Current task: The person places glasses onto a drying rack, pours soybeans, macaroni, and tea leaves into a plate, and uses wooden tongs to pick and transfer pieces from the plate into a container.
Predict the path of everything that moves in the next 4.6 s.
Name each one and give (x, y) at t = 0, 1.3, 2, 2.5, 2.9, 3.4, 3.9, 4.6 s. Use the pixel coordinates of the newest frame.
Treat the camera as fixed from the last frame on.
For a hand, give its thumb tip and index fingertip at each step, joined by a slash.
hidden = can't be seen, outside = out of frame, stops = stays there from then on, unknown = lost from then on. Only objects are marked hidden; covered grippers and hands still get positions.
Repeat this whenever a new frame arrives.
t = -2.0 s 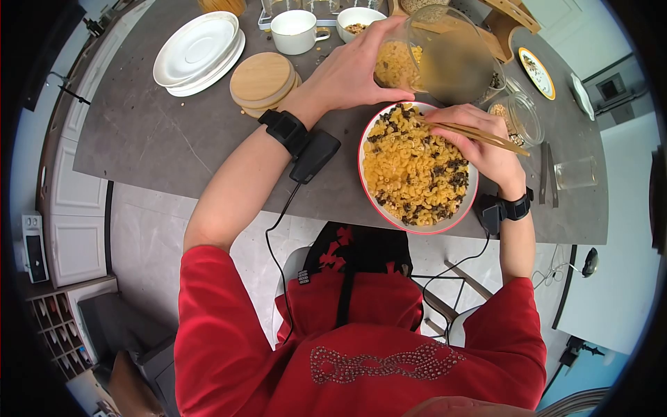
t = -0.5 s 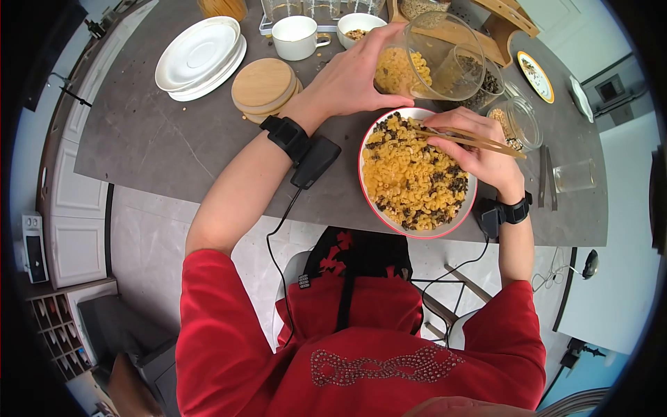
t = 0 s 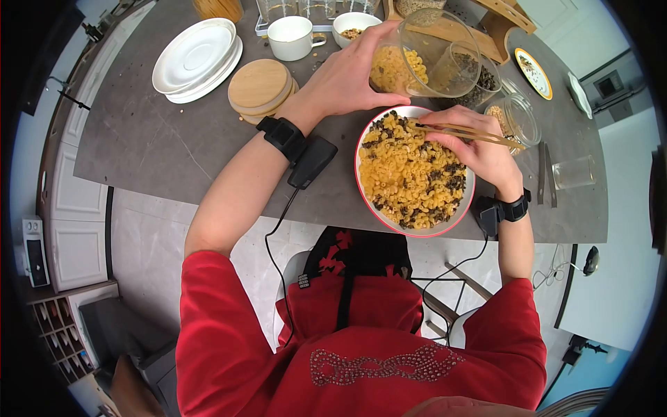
wooden tongs: (470, 134) (500, 128) (471, 130) (506, 127) (502, 143) (473, 131) (487, 129) (511, 137)
right hand: (432, 139)/(428, 123) (465, 116)/(477, 88) (431, 137)/(432, 127) (475, 121)/(487, 94) (464, 134)/(470, 111) (433, 137)/(431, 123) (445, 129)/(443, 119) (471, 138)/(471, 117)

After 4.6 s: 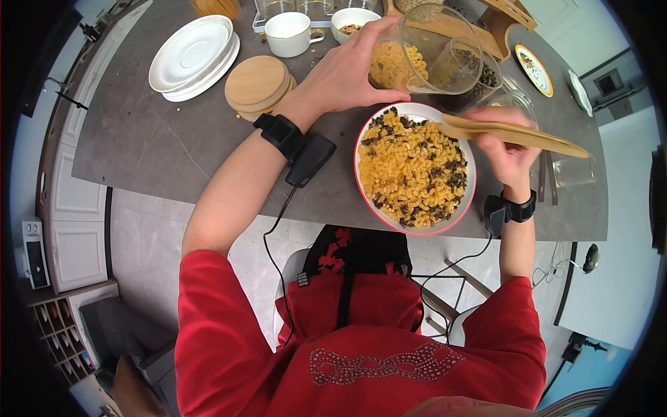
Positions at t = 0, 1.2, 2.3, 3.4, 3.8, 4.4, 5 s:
wooden tongs: (513, 134) (506, 128) (463, 137) (474, 142) (468, 140) (515, 133) (474, 133)
right hand: (472, 135)/(472, 114) (470, 117)/(485, 94) (425, 148)/(422, 131) (433, 144)/(432, 125) (429, 143)/(427, 127) (480, 119)/(491, 102) (436, 141)/(433, 118)

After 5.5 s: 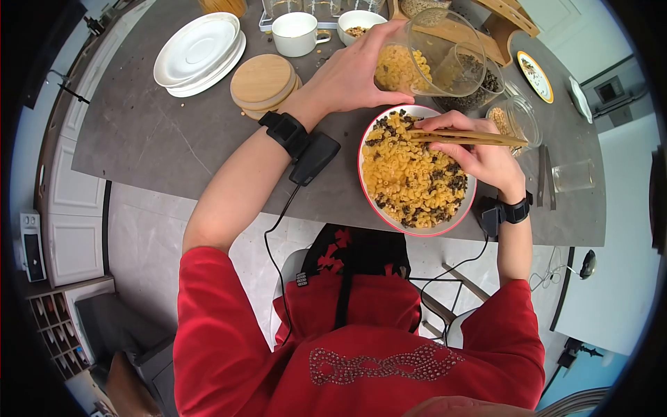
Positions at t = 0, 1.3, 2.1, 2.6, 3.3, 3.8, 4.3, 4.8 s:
wooden tongs: (469, 138) (500, 152) (470, 139) (466, 146) (513, 139) (473, 145) (497, 143) (516, 131)
right hand: (434, 146)/(428, 131) (459, 143)/(463, 116) (433, 146)/(430, 132) (429, 150)/(427, 134) (480, 130)/(489, 109) (438, 145)/(436, 129) (445, 139)/(446, 124) (481, 113)/(493, 88)

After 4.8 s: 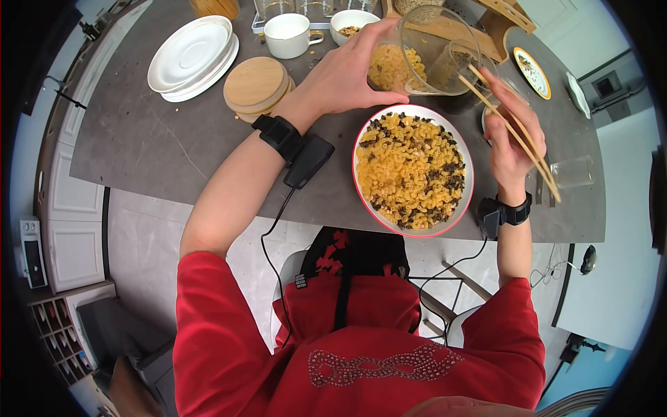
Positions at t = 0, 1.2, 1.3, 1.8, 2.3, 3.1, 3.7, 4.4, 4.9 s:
wooden tongs: (513, 129) (474, 137) (477, 137) (467, 140) (524, 126) (478, 133) (521, 116) (478, 138) (480, 128)
right hand: (476, 112)/(488, 86) (435, 143)/(435, 134) (437, 143)/(437, 133) (431, 145)/(430, 133) (481, 123)/(479, 111) (439, 138)/(435, 120) (481, 106)/(480, 88) (440, 136)/(437, 121) (440, 132)/(437, 119)

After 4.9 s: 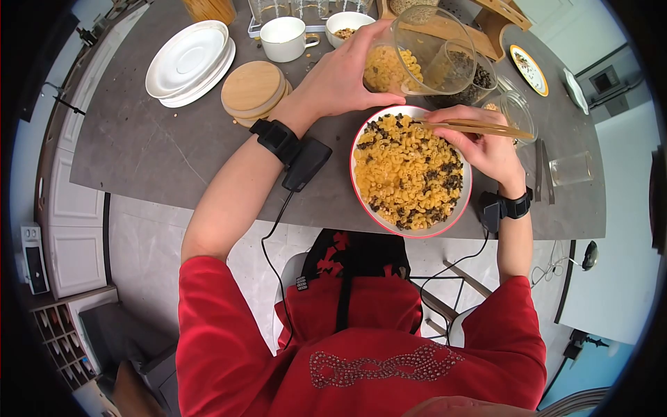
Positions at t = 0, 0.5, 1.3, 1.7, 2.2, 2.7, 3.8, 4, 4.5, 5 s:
wooden tongs: (476, 127) (474, 131) (470, 141) (459, 141) (458, 137) (461, 136) (488, 128) (531, 112) (483, 131) (495, 129)
right hand: (437, 132)/(434, 119) (439, 135)/(435, 120) (434, 134)/(428, 118) (425, 143)/(419, 122) (423, 142)/(419, 123) (426, 143)/(421, 124) (448, 131)/(446, 115) (498, 91)/(502, 80) (444, 137)/(441, 125) (453, 130)/(452, 122)

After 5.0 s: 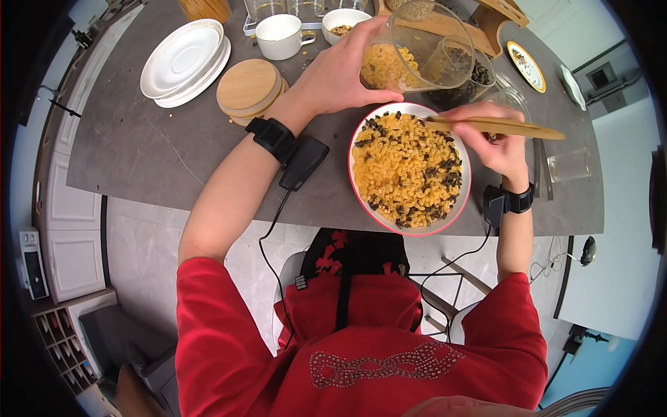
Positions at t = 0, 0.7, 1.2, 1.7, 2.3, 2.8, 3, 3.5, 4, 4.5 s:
wooden tongs: (495, 126) (485, 127) (459, 132) (453, 128) (509, 108) (457, 128) stops
right hand: (453, 127)/(452, 119) (443, 126)/(443, 111) (423, 139)/(415, 118) (422, 134)/(416, 120) (469, 106)/(466, 91) (422, 141)/(419, 126) (422, 139)/(421, 126) (424, 141)/(422, 126) (423, 143)/(420, 126) (422, 141)/(416, 128)

